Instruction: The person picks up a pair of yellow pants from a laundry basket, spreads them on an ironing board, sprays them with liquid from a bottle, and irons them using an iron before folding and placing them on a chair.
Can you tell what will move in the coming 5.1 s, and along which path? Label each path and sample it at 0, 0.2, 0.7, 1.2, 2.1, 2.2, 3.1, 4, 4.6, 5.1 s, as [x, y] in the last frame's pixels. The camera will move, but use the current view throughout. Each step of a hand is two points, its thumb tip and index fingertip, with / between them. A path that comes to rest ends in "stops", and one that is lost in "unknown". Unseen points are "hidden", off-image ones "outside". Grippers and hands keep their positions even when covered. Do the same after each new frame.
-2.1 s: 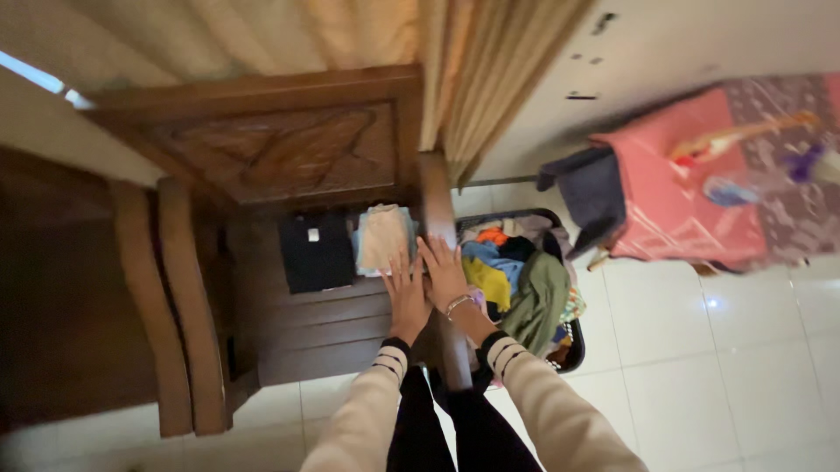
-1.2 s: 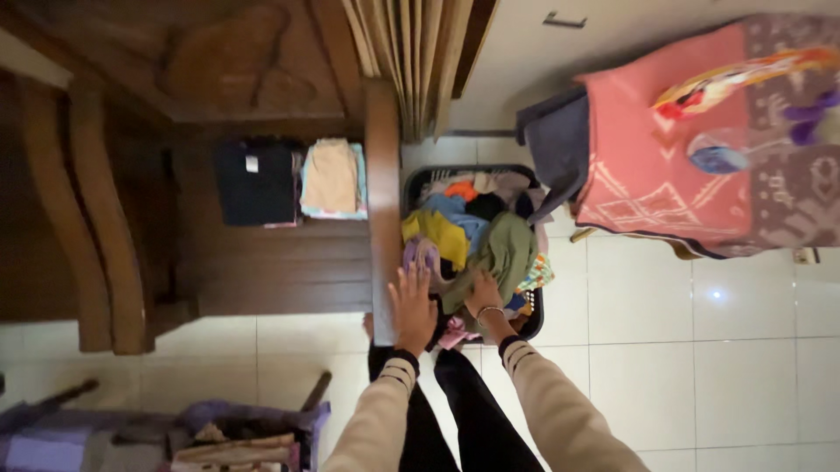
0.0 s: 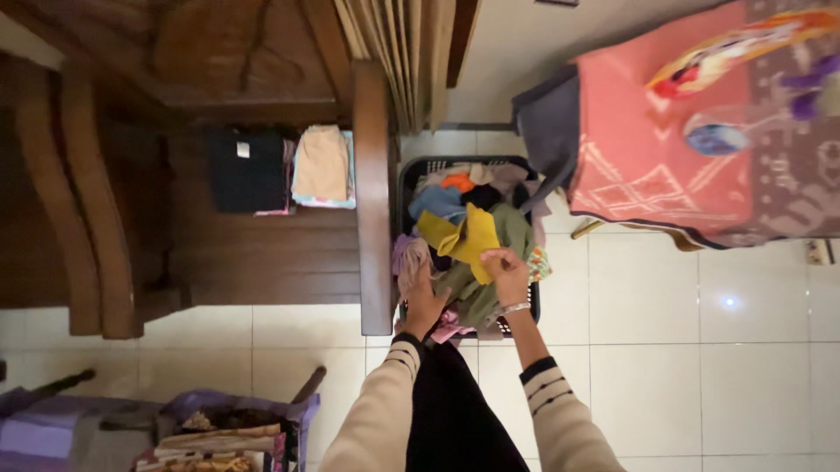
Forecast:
yellow pants: [467, 240] [484, 236] [549, 208] [515, 217] [551, 222] [558, 219] [666, 270] [599, 270] [677, 325] outside
left hand: [449, 289]/[427, 256] [481, 277]/[453, 230] [518, 183]/[526, 182] [502, 157]/[502, 140] [519, 256]/[566, 210] [521, 257]/[545, 220] [657, 250]/[674, 210] [610, 215]/[623, 194] [705, 229]/[724, 185] outside
right hand: [484, 259]/[486, 257] [510, 248]/[512, 245] [606, 213]/[631, 162] [558, 219]/[546, 211] [572, 183]/[572, 167] [577, 194]/[603, 172] [709, 241]/[711, 234] [591, 223]/[603, 183] [803, 244]/[747, 208] outside

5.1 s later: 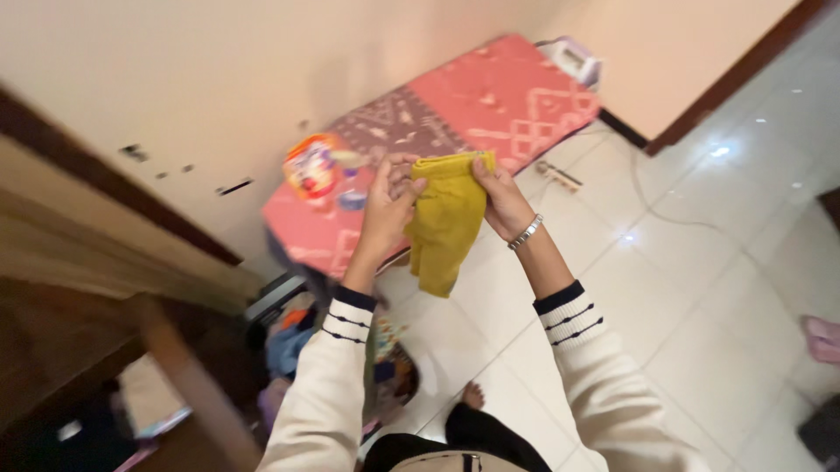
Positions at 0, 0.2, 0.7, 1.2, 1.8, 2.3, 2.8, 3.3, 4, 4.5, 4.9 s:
yellow pants: [446, 220] [499, 169] [525, 68] outside outside outside [443, 32] [440, 71] [450, 67] [446, 85] [443, 84]
left hand: [424, 182]/[414, 161] [472, 137]/[461, 119] [508, 7]/outside outside outside outside outside/[398, 5] [401, 80]/[396, 87] [451, 76]/[432, 66] [503, 75]/[488, 66] [514, 66]/[500, 52]
right hand: [479, 160]/[452, 163] [539, 102]/[505, 113] [559, 4]/[537, 7] outside outside outside outside [502, 13]/[477, 21] [532, 15]/[514, 27] [523, 37]/[521, 47] [524, 31]/[524, 38]

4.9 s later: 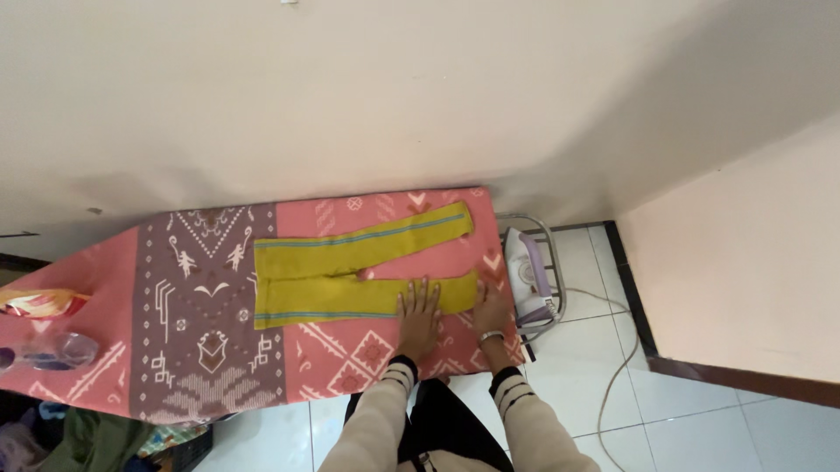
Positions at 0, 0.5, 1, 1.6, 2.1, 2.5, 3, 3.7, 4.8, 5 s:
left hand: [439, 311]/[436, 283] [439, 312]/[431, 283] [403, 319]/[393, 290] [317, 322]/[298, 296] [272, 295]/[248, 294] [272, 272]/[240, 277] [278, 255]/[257, 249] [395, 236]/[353, 228] [411, 244]/[396, 220] [411, 247]/[397, 222]
right hand: [479, 281]/[483, 281] [440, 308]/[445, 279] [444, 297]/[470, 275] [339, 321]/[359, 288] [278, 334]/[284, 298] [284, 297]/[295, 265] [363, 250]/[374, 226] [455, 220]/[463, 221] [451, 230]/[470, 207] [450, 232]/[470, 209]

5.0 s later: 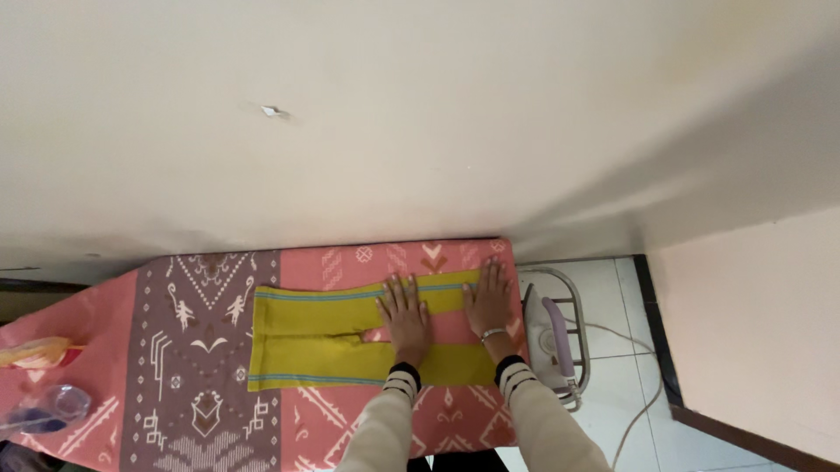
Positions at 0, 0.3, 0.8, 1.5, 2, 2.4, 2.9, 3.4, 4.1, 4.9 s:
clear spray bottle with purple nozzle: [35, 414] [35, 414] [35, 414] [35, 414] [35, 414] [37, 402] [252, 383] [409, 372] [540, 408] [384, 354]
left hand: [424, 302]/[409, 275] [433, 325]/[417, 297] [414, 371]/[407, 340] [228, 413]/[206, 391] [152, 425]/[116, 416] [142, 421]/[112, 414] [199, 395]/[170, 383] [275, 390]/[243, 380] [417, 356]/[390, 333] [292, 346]/[260, 335]
right hand: [466, 284]/[489, 259] [465, 307]/[489, 281] [456, 343]/[476, 313] [275, 437]/[262, 398] [43, 448]/[17, 398] outside [216, 401]/[210, 380] [374, 378]/[380, 371] [518, 388]/[515, 371] [348, 349]/[347, 342]

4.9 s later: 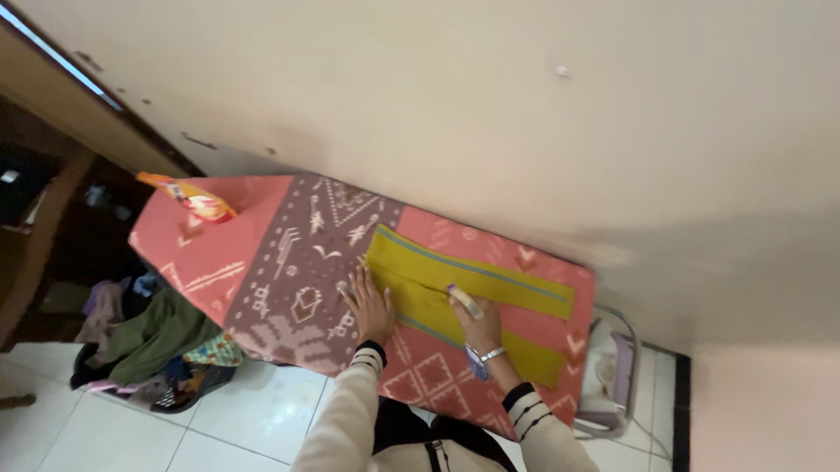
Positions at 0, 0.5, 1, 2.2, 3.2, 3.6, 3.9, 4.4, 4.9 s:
clear spray bottle with purple nozzle: [470, 321] [333, 271] [201, 251] [196, 243] stops
white and purple iron: [608, 374] [608, 374] [608, 374] [608, 374] [602, 366] [617, 368] [539, 363] [527, 370] [527, 352]
left hand: [386, 288]/[365, 268] [282, 283]/[254, 271] [217, 285]/[189, 278] [343, 286]/[318, 269] [505, 356]/[508, 328] [456, 355]/[462, 332] [434, 344]/[433, 319] [418, 341]/[422, 318] [416, 338]/[421, 316]
right hand: [453, 298]/[451, 295] [303, 260]/[311, 258] [169, 263]/[167, 227] [344, 299]/[369, 260] [613, 343]/[600, 357] [627, 352]/[623, 364] [532, 357]/[538, 355] [516, 375]/[531, 374] [515, 351]/[527, 351]

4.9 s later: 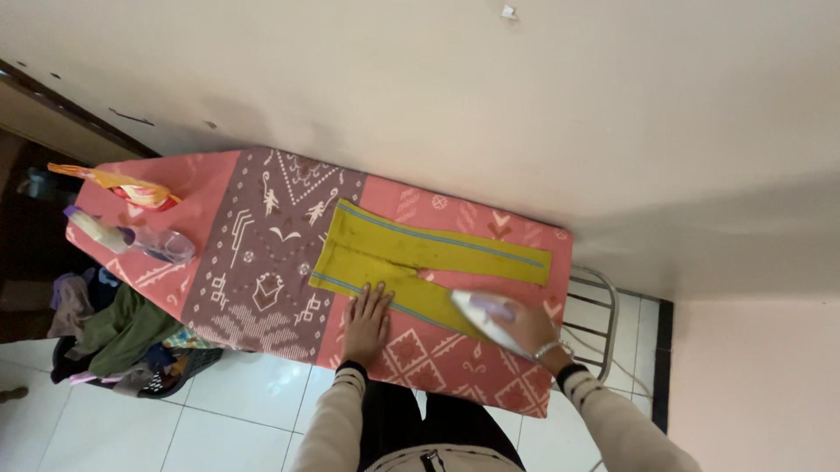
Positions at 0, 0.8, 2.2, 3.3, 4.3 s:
white and purple iron: [499, 321] [459, 304] [370, 293] [522, 346] [509, 334]
left hand: [386, 315]/[390, 292] [345, 288]/[335, 267] [300, 257]/[303, 255] [428, 298]/[403, 274] [419, 298]/[407, 270]
right hand: [486, 322]/[500, 319] [451, 303]/[464, 303] [361, 301]/[384, 299] [512, 346]/[526, 341] [492, 340]/[507, 339]

